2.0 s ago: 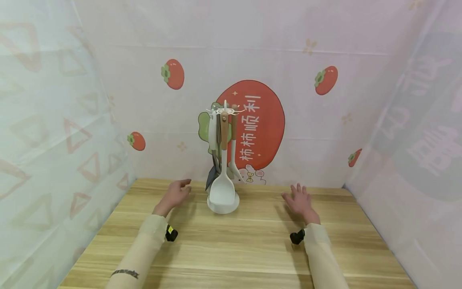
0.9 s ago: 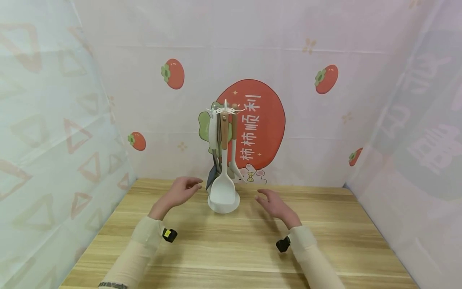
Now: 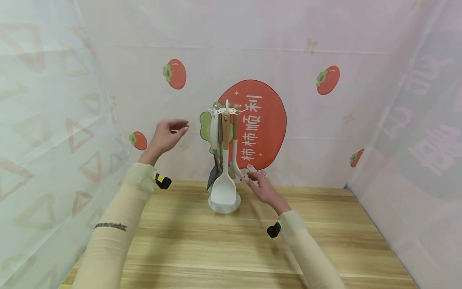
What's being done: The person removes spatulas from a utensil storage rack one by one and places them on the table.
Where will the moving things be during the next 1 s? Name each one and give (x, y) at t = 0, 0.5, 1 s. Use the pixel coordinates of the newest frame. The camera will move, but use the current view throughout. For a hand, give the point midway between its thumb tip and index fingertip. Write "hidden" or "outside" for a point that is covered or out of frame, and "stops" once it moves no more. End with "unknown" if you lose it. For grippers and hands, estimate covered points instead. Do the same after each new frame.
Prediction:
left hand: (184, 125) (196, 109) (204, 109)
right hand: (243, 177) (242, 161) (238, 143)

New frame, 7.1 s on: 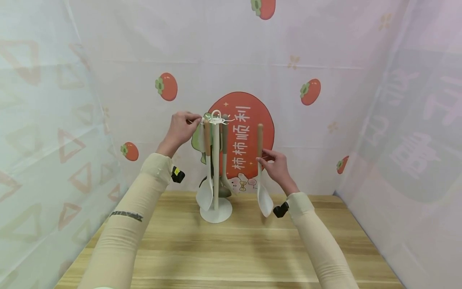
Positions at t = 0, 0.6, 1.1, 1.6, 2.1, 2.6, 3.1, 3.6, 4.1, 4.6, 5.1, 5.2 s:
white spatula with wooden handle: (260, 171) (265, 177) (270, 184) (278, 190) (285, 197) (290, 206) (288, 217) (284, 226) (283, 231) stops
right hand: (255, 154) (260, 159) (264, 164) (272, 170) (279, 176) (284, 184) (282, 196) (277, 203) (274, 209) (276, 213) stops

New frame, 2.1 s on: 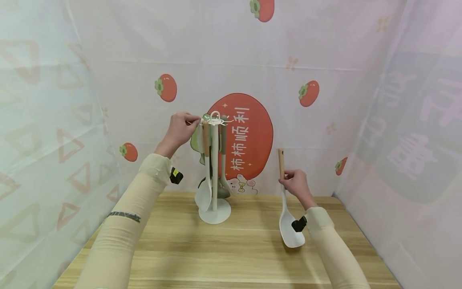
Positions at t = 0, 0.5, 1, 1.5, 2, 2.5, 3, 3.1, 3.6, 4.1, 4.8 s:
white spatula with wooden handle: (284, 197) (289, 207) (287, 218) (282, 227) (282, 232) stops
right hand: (278, 177) (283, 185) (280, 197) (275, 204) (273, 210) (275, 214) (274, 216) (274, 216) (273, 213) (271, 219) (271, 220)

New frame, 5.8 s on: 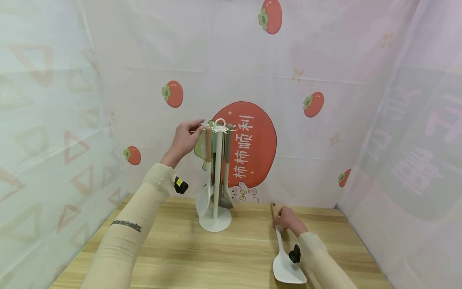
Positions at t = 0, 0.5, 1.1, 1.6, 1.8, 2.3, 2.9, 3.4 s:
right hand: (275, 222) (264, 203) (237, 182) (229, 167) (227, 163) stops

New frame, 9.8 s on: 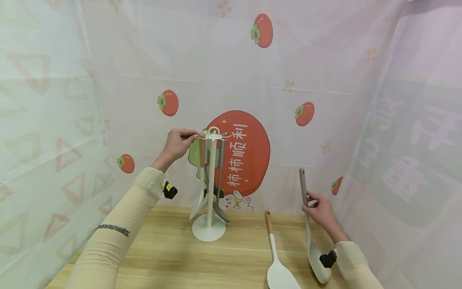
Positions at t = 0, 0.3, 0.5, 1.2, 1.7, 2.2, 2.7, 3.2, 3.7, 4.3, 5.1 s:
gray spatula with dark gray handle: (308, 225) (309, 227) (311, 230) (309, 239) (308, 242) (308, 246) (308, 249) stops
right hand: (302, 200) (304, 201) (305, 205) (301, 217) (300, 221) (300, 227) (301, 232) (301, 236) (299, 239) (298, 233) (272, 206)

